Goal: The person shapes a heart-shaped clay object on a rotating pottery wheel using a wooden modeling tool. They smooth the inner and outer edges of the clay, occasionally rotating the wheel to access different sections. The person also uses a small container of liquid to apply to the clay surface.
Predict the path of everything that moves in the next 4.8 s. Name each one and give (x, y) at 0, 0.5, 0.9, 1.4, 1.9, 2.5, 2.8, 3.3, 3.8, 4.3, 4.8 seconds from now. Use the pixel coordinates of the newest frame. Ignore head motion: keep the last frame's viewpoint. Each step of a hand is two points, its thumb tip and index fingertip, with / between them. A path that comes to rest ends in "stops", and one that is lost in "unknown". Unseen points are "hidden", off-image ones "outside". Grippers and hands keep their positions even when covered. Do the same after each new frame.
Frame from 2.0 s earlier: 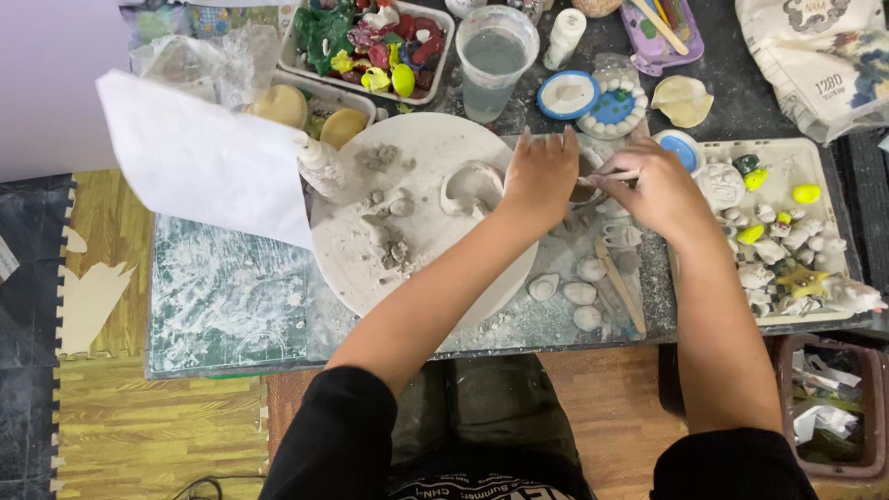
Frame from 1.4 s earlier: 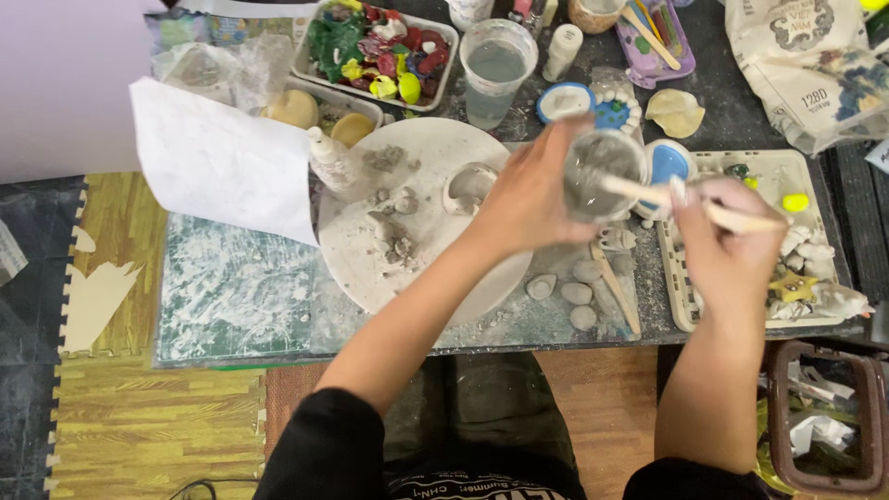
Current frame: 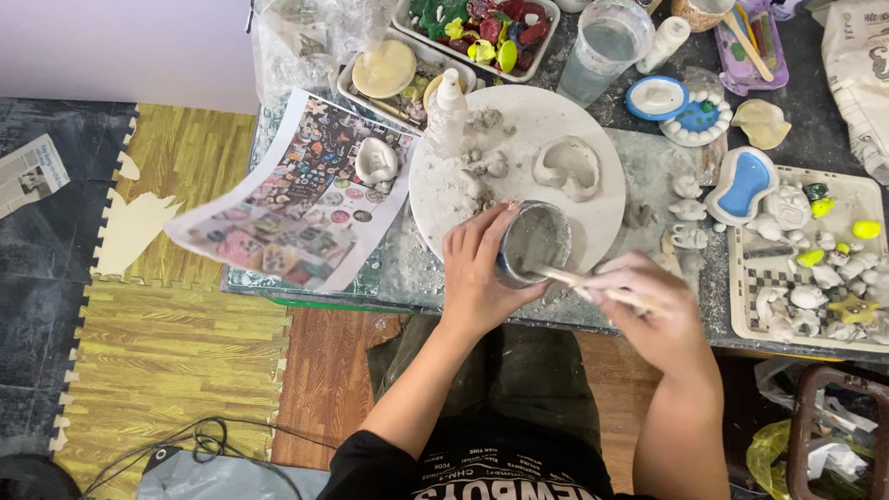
small blue cup of gray clay slip: (535, 243) (530, 243) (528, 243) (523, 242) (516, 238) (495, 239) stops
wooden modeling tool: (600, 287) (619, 282) (630, 272) (603, 265) (595, 275) (626, 228) (625, 198) (630, 174) (614, 165) (610, 194) (616, 206)
left hand: (546, 284)/(513, 208) (538, 277)/(515, 212) (534, 278)/(516, 216) (532, 273)/(509, 213) (531, 269)/(499, 214) (515, 267)/(462, 219) stops
right hand: (596, 294)/(594, 281) (611, 285)/(607, 277) (625, 268)/(624, 268) (609, 274)/(607, 264) (608, 278)/(600, 278) (636, 235)/(639, 225) (630, 191)/(630, 194) (631, 158)/(640, 171) (622, 149)/(627, 163) (622, 203)/(612, 190) (621, 216)/(615, 208)

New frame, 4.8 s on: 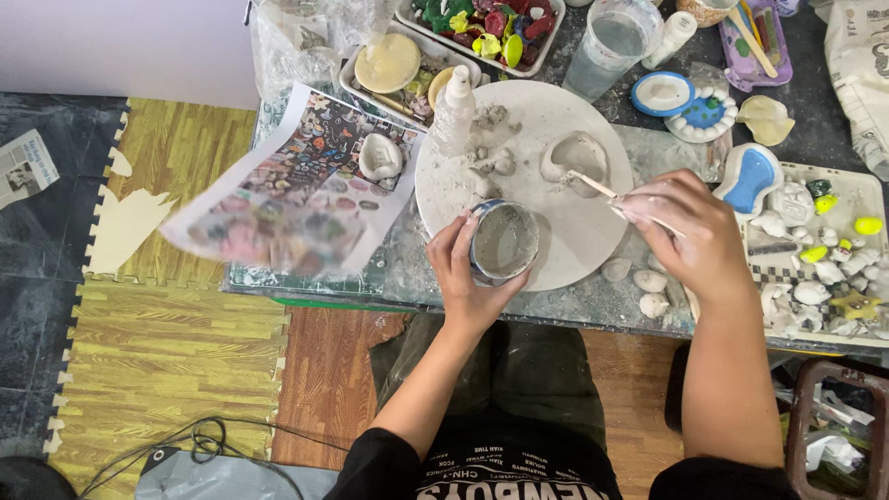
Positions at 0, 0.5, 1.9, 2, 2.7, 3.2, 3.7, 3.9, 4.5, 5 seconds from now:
wooden modeling tool: (625, 204) (619, 233) (616, 199) (623, 188) (607, 180) (585, 180) (581, 162) (577, 152) (595, 141) (595, 152)
right hand: (630, 214)/(624, 206) (618, 247)/(610, 237) (631, 212)/(617, 199) (638, 204)/(624, 190) (606, 188)/(599, 175) (569, 184)/(580, 174) (562, 167)/(582, 160) (568, 140)/(592, 146) (592, 108)/(600, 134) (594, 142)/(594, 151)

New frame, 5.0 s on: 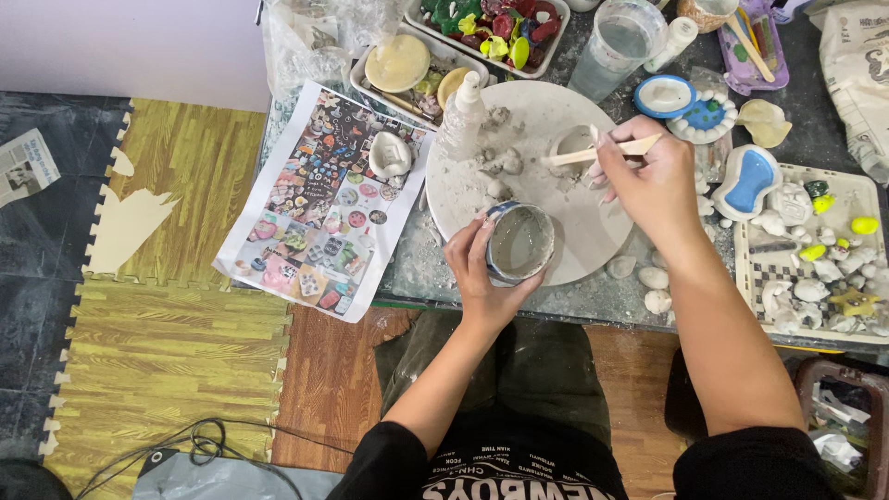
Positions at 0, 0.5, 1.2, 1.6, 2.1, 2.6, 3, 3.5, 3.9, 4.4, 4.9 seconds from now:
wooden modeling tool: (604, 151) (592, 207) (611, 194) (620, 192) (619, 198) (621, 193) (619, 203) (616, 215) (637, 201) (622, 208) (618, 215)
right hand: (603, 142)/(603, 150) (581, 209)/(588, 199) (625, 207)/(612, 200) (633, 207)/(617, 197) (619, 208)/(606, 202) (629, 211)/(616, 201) (629, 219)/(615, 206) (621, 225)/(611, 213) (637, 214)/(636, 201) (628, 223)/(618, 209) (616, 222)/(621, 211)

